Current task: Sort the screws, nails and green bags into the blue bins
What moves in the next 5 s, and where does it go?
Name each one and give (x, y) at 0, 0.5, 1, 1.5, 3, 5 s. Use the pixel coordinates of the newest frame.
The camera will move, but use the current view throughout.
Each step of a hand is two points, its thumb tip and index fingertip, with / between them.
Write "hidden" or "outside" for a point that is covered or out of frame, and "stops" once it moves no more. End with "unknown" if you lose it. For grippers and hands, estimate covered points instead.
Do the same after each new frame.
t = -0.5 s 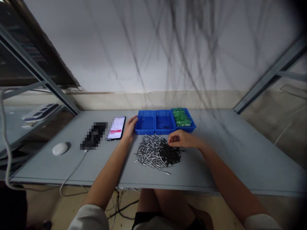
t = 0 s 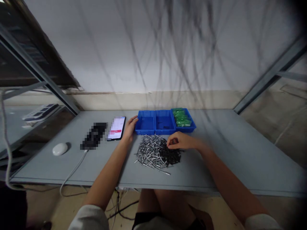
black screw: (167, 146) (168, 138) (167, 128) (168, 126) hidden hidden
black screw: hidden hidden hidden hidden (173, 141) (171, 129)
left hand: (139, 119)/(139, 116) (139, 119)/(138, 116) (171, 155)/(173, 154) (180, 170)/(177, 165) (161, 129)/(162, 126) (132, 116)/(123, 126)
right hand: (168, 148)/(168, 149) (168, 138)/(168, 138) (170, 128)/(170, 127) (170, 126)/(170, 127) (175, 142)/(173, 141) (172, 131)/(171, 131)

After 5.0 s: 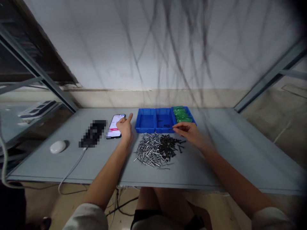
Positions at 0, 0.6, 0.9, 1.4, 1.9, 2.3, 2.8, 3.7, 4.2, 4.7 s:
black screw: hidden hidden hidden hidden (182, 141) (184, 140) (174, 129) (171, 126) hidden hidden
right hand: (172, 129)/(172, 129) (173, 124)/(171, 124) (171, 126)/(169, 126) (179, 140)/(176, 140) (186, 142)/(183, 142) (188, 141)/(186, 141) (176, 129)/(172, 126) (173, 127)/(171, 127) (172, 130)/(169, 126) (175, 141)/(170, 137)

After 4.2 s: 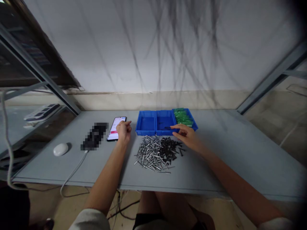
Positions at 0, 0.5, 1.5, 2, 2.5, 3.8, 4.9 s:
left hand: (132, 122)/(121, 127) (132, 122)/(121, 127) (132, 122)/(122, 126) (132, 122)/(122, 127) (132, 120)/(125, 125) (126, 124)/(116, 119) (125, 124)/(116, 120)
right hand: (173, 132)/(170, 129) (176, 144)/(172, 140) (176, 134)/(175, 133) (175, 131)/(174, 130) (173, 133)/(170, 129) (175, 146)/(172, 142) (172, 139)/(172, 138)

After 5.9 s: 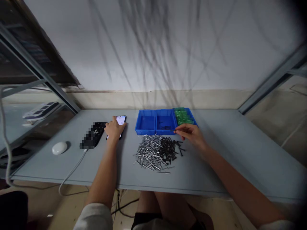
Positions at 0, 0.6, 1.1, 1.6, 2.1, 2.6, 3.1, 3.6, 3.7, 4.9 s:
black smartphone with charging cable: (94, 135) (94, 135) (94, 135) (94, 135) (94, 135) (94, 135) (94, 135) (94, 134) (95, 133) (89, 129)
black screw: hidden hidden hidden hidden hidden (181, 147) (172, 133) (169, 127) stops
left hand: (125, 123)/(116, 119) (125, 123)/(116, 120) (125, 122)/(116, 120) (125, 122)/(116, 120) (126, 123)/(117, 120) (125, 123)/(116, 119) (126, 123)/(116, 119) (109, 122)/(101, 120) (107, 126)/(98, 125) (84, 123)/(93, 123)
right hand: (175, 131)/(175, 131) (176, 128)/(176, 128) (174, 129)/(173, 127) (175, 136)/(173, 135) (182, 152)/(184, 149) (182, 149)/(183, 149) (176, 135)/(172, 134) (170, 128)/(169, 128) (169, 126)/(169, 125) (172, 128)/(170, 127)

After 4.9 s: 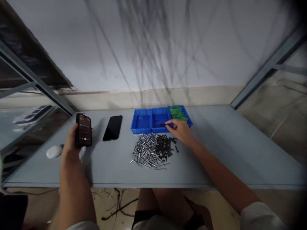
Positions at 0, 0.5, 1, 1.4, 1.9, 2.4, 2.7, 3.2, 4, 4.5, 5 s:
black smartphone with charging cable: (84, 130) (87, 131) (90, 132) (92, 132) stops
black screw: hidden hidden hidden (172, 150) (167, 126) (167, 122) (165, 123) hidden hidden hidden hidden
black screw: hidden hidden hidden hidden hidden hidden hidden hidden (176, 143) (172, 137) (167, 128)
right hand: (167, 126)/(165, 125) (171, 132)/(170, 132) (181, 150)/(176, 149) (175, 150)/(173, 152) (168, 127)/(167, 127) (169, 124)/(167, 123) (168, 125)/(165, 123) (167, 128)/(163, 122) (177, 145)/(179, 144) (173, 138)/(174, 140) (168, 127)/(169, 127)

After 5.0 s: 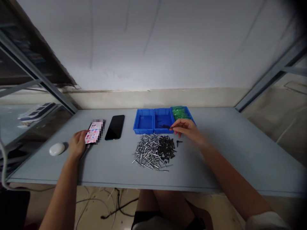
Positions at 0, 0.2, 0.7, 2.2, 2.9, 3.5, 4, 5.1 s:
black screw: hidden hidden hidden hidden (176, 141) (169, 133) (168, 129) hidden
right hand: (172, 128)/(172, 128) (172, 127)/(172, 127) (174, 123)/(175, 123) (178, 141)/(175, 137) (179, 144)/(177, 143) (171, 135)/(169, 135) (169, 131)/(167, 132) (168, 132)/(164, 124)

